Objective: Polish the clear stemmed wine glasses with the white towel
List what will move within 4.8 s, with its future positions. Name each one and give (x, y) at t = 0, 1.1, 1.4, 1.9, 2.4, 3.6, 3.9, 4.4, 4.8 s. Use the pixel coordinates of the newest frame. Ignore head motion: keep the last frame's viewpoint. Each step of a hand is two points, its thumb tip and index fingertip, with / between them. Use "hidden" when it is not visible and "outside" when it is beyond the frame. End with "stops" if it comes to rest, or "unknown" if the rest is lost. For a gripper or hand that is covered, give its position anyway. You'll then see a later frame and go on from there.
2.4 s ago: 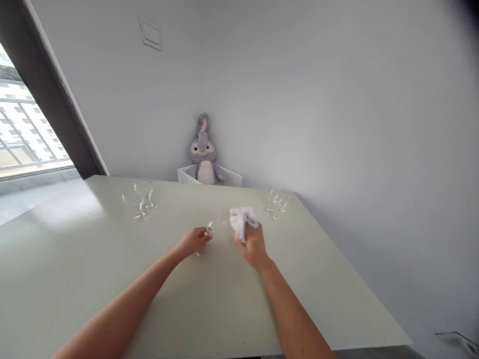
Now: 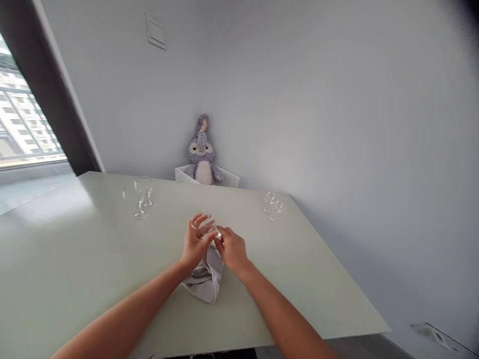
white towel: (206, 278) (206, 278) (206, 278) (206, 280) (221, 254) (219, 258) (225, 258) (226, 261) (227, 254)
clear stemmed wine glass: (209, 228) (259, 202) stops
clear stemmed wine glass: (135, 203) (135, 203) (135, 203) (142, 199) (204, 218) (225, 236) (226, 238) (225, 240) (228, 234)
left hand: (214, 231)/(202, 216) (209, 231)/(205, 215) (163, 210)/(146, 204) (154, 204)/(131, 200) (204, 225)/(197, 209) (218, 241)/(223, 226) (221, 243)/(221, 236) (219, 247)/(220, 239) (218, 241)/(222, 229)
right hand: (218, 238)/(216, 231) (256, 211)/(256, 208) (227, 236)/(227, 244) (215, 255)/(218, 254) (237, 230)/(241, 229) (224, 242)/(218, 239) (223, 252)/(220, 245) (225, 252)/(221, 245) (228, 242)/(225, 238)

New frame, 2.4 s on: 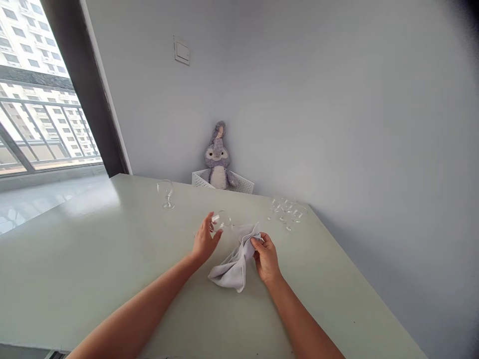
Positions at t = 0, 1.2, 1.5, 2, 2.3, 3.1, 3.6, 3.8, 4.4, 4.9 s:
white towel: (237, 261) (234, 265) (240, 265) (241, 269) (242, 262) (242, 268) (239, 237) (249, 239) (237, 253) (237, 276)
clear stemmed wine glass: (219, 222) (240, 242) (241, 244) (240, 246) (243, 241) (241, 246) (232, 236) (245, 242) (241, 233) (231, 236)
left hand: (219, 230)/(213, 213) (233, 247)/(238, 231) (236, 249)/(236, 242) (234, 253)/(235, 244) (233, 247)/(237, 235) (233, 251)/(231, 248) (227, 244)/(225, 246) (237, 254)/(233, 254) (236, 248)/(238, 234) (234, 237)/(235, 228)
right hand: (253, 238)/(257, 236) (239, 248)/(233, 245) (239, 259)/(235, 251) (241, 259)/(236, 252) (243, 249)/(240, 245) (238, 261)/(235, 254) (235, 255)/(233, 236) (244, 241)/(240, 238) (249, 236)/(236, 237) (232, 256)/(230, 261)

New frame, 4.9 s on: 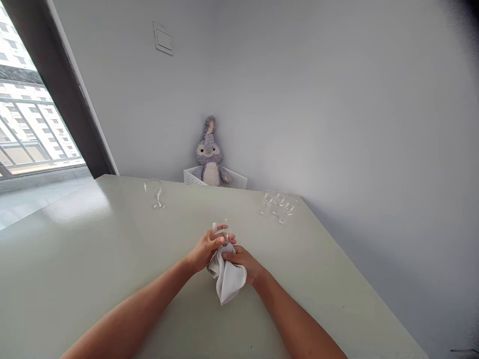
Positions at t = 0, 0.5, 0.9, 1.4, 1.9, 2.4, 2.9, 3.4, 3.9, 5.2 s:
white towel: (228, 274) (228, 264) (223, 262) (220, 298) (220, 298) (220, 298) (217, 289) (217, 293) stops
clear stemmed wine glass: (221, 234) (217, 232) (210, 225) (232, 252) (270, 210) stops
left hand: (224, 235)/(227, 226) (226, 239)/(217, 221) (220, 233)/(208, 218) (238, 262)/(233, 235) (234, 264)/(240, 247) (234, 258)/(236, 246) (192, 220)/(189, 217) (173, 214)/(165, 213) (175, 214)/(169, 211) (177, 214)/(171, 211)
right hand: (224, 254)/(222, 259) (230, 249)/(230, 243) (223, 250)/(224, 249) (229, 246)/(226, 247) (269, 219)/(267, 219) (271, 220)/(271, 219) (218, 247)/(224, 246) (220, 253)/(224, 253) (220, 253)/(224, 253) (222, 258)/(224, 257)

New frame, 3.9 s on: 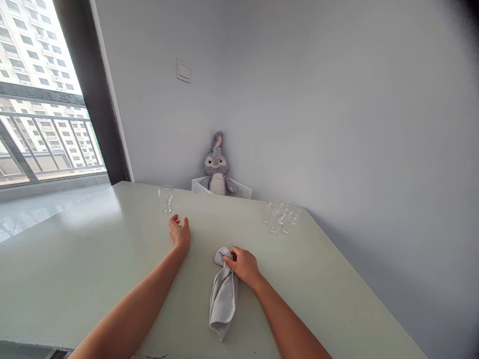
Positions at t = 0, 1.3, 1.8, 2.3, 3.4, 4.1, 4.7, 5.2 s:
white towel: (224, 293) (225, 294) (229, 274) (245, 270) (241, 250) (244, 267) (247, 255) (231, 259)
clear stemmed wine glass: (166, 199) (166, 199) (165, 201) (178, 203) (239, 252) (242, 253) (240, 240) (236, 245)
left hand: (184, 218)/(178, 216) (186, 218)/(180, 215) (177, 207)/(157, 205) (183, 206)/(179, 204) (245, 263)/(242, 267) (232, 258)/(229, 262) (226, 248)/(226, 248) (224, 245)/(228, 238)
right hand: (226, 257)/(229, 259) (228, 263)/(230, 262) (233, 246)/(232, 252) (245, 239)/(239, 249) (246, 243)/(243, 231) (244, 242)/(244, 254) (260, 235)/(258, 244) (239, 250)/(234, 250)

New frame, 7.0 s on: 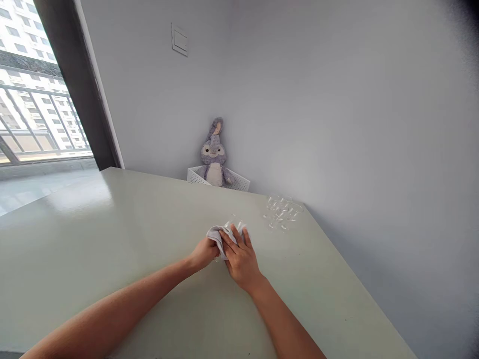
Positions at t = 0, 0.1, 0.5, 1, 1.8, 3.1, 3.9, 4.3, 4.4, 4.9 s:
white towel: (220, 239) (224, 241) (230, 251) (230, 270) (232, 245) (235, 291) (230, 281) stops
clear stemmed wine glass: (233, 228) (229, 229) (235, 229) (221, 236) (214, 233) (229, 249) (282, 225) stops
left hand: (222, 250)/(222, 253) (220, 244)/(223, 243) (224, 249)/(231, 232) (223, 238)/(227, 228) (218, 226)/(217, 225) (234, 262)/(231, 232) (223, 255)/(227, 231) (218, 255)/(222, 241) (217, 253)/(221, 240) (211, 249)/(218, 237)
right hand: (228, 253)/(217, 238) (228, 251)/(221, 239) (228, 243)/(223, 241) (225, 252)/(226, 259) (227, 250)/(229, 243) (227, 249)/(226, 249) (275, 235)/(273, 235) (285, 233)/(284, 237) (284, 232)/(283, 235) (273, 242)/(271, 247)

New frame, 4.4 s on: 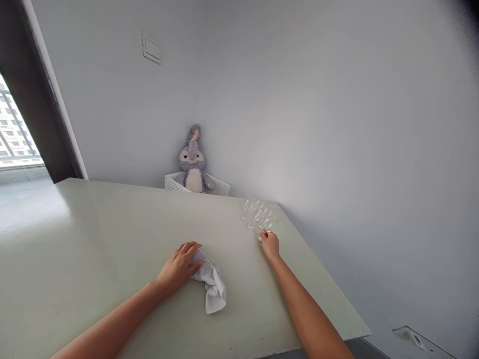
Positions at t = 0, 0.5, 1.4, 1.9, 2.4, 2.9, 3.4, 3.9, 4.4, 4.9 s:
white towel: (211, 283) (210, 283) (193, 283) (188, 274) (201, 259) (201, 222) (62, 221) outside (161, 284) (204, 231)
left hand: (198, 260)/(202, 246) (192, 257)/(199, 244) (177, 244)/(184, 236) (173, 241)/(180, 232) (218, 277)/(212, 259) (212, 235)/(210, 221) (95, 220)/(83, 215) (48, 238)/(21, 240) (165, 324)/(178, 282) (213, 254)/(216, 236)
right hand: (261, 231)/(260, 234) (251, 242)/(249, 247) (204, 283)/(203, 268) (185, 316)/(184, 317) (231, 245)/(230, 254) (232, 246)/(231, 255) (229, 248)/(229, 257) (227, 247)/(226, 257) (228, 246)/(227, 256) (232, 243)/(231, 253)

